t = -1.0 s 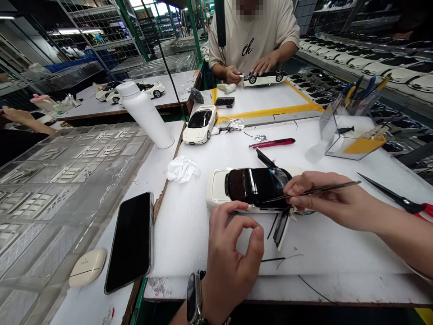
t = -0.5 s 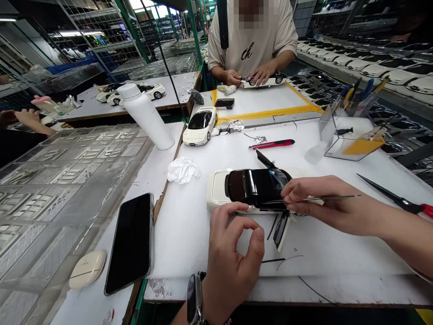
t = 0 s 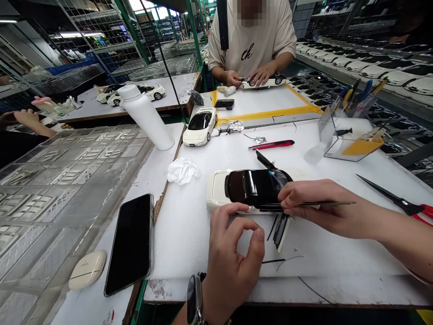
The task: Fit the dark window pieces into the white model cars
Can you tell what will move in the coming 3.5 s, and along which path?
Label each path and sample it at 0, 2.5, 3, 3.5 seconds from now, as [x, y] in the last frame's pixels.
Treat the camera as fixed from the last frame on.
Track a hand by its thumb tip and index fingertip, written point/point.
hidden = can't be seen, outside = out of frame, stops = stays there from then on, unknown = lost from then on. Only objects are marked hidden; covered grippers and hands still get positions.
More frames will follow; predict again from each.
black metal tweezers: [308, 204] [400, 125] [407, 156] [427, 242]
right hand: [287, 210]/[291, 218] [385, 113]/[388, 105] unknown

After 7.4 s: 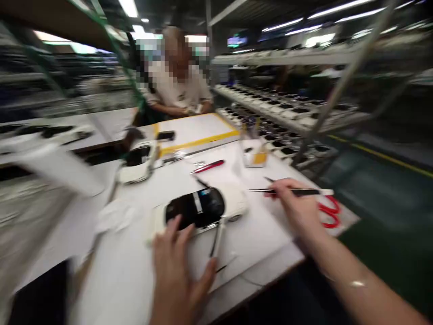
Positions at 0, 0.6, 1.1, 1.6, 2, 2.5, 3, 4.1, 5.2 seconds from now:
white model car with dark roof: [198, 212] [177, 220] [179, 222] [180, 220] [181, 220] [182, 220] [182, 219] [197, 216] hidden
black metal tweezers: [292, 191] [225, 209] [222, 210] [224, 209] [225, 209] [225, 213] [226, 207] [289, 230] [238, 262]
left hand: [206, 257]/[192, 231] [195, 254]/[186, 232] [195, 255]/[187, 233] [197, 255]/[189, 233] [196, 253]/[189, 233] [197, 253]/[189, 233] [197, 254]/[189, 234] [186, 241]/[171, 226] unknown
right hand: [271, 184]/[269, 191] [204, 217]/[216, 218] [203, 217]/[214, 218] [205, 217]/[214, 218] [205, 216]/[216, 217] [206, 219]/[216, 221] [203, 214]/[218, 214] [271, 216]/[285, 225] [236, 250]/[230, 254]

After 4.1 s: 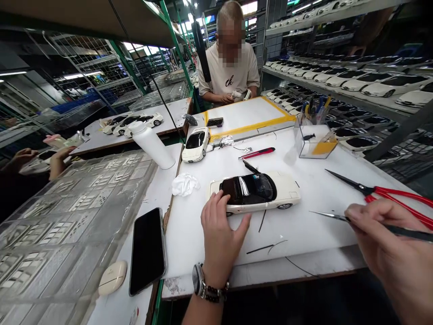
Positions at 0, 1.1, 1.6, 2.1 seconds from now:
white model car with dark roof: [254, 192] hidden hidden [212, 211]
black metal tweezers: [375, 227] [291, 243] [295, 239] [298, 236]
right hand: [347, 207]/[367, 220] [289, 231]/[282, 233] unknown

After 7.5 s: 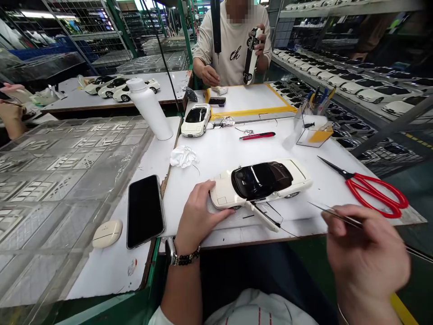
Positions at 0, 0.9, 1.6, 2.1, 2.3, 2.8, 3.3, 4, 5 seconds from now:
white model car with dark roof: [261, 183] [262, 184] [273, 182] [278, 177] [276, 179] [267, 180] [270, 179] stops
black metal tweezers: [359, 225] [311, 216] [333, 229] [389, 214] [339, 206] [358, 187] [339, 175] [378, 197] [342, 228]
left hand: [231, 210]/[218, 184] [235, 210]/[219, 183] [274, 190]/[279, 193] [272, 188]/[279, 192] [267, 186]/[274, 191] [259, 185]/[262, 188] [264, 187]/[268, 191] [281, 194]/[287, 198] [284, 192]/[286, 195]
right hand: [359, 218]/[344, 214] [292, 203]/[303, 210] [309, 211]/[319, 222] [379, 192]/[365, 187] [324, 193]/[316, 186] [338, 175]/[339, 183] [318, 171]/[329, 172] [354, 182]/[374, 188] [319, 213]/[341, 217]

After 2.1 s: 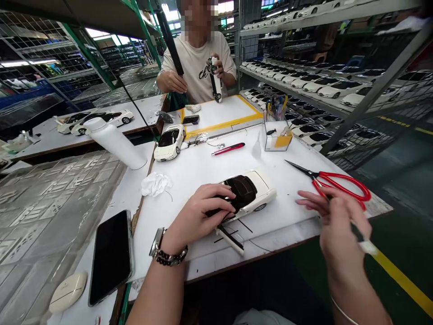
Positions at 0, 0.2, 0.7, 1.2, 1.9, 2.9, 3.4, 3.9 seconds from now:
white model car with dark roof: [235, 199] [235, 200] [226, 203] [230, 201] [222, 203] stops
black metal tweezers: [344, 218] [299, 217] [320, 190] [302, 180] [322, 208] [283, 254] [287, 260] [290, 242]
left hand: [231, 211]/[237, 215] [226, 209]/[233, 213] [218, 210]/[222, 212] [224, 211]/[229, 214] [234, 220]/[239, 223] [233, 219]/[233, 223] [233, 221]/[234, 224] [225, 211]/[230, 200]
right hand: [331, 197]/[321, 192] [285, 205]/[277, 198] [301, 181]/[304, 188] [283, 179]/[293, 178] [300, 194]/[319, 199] [267, 237]/[280, 242] [264, 252]/[280, 254] [265, 232]/[281, 234]

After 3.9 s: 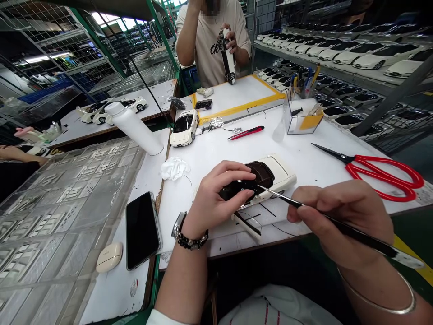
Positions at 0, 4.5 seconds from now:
left hand: [253, 191]/[259, 179] [246, 213]/[241, 218]

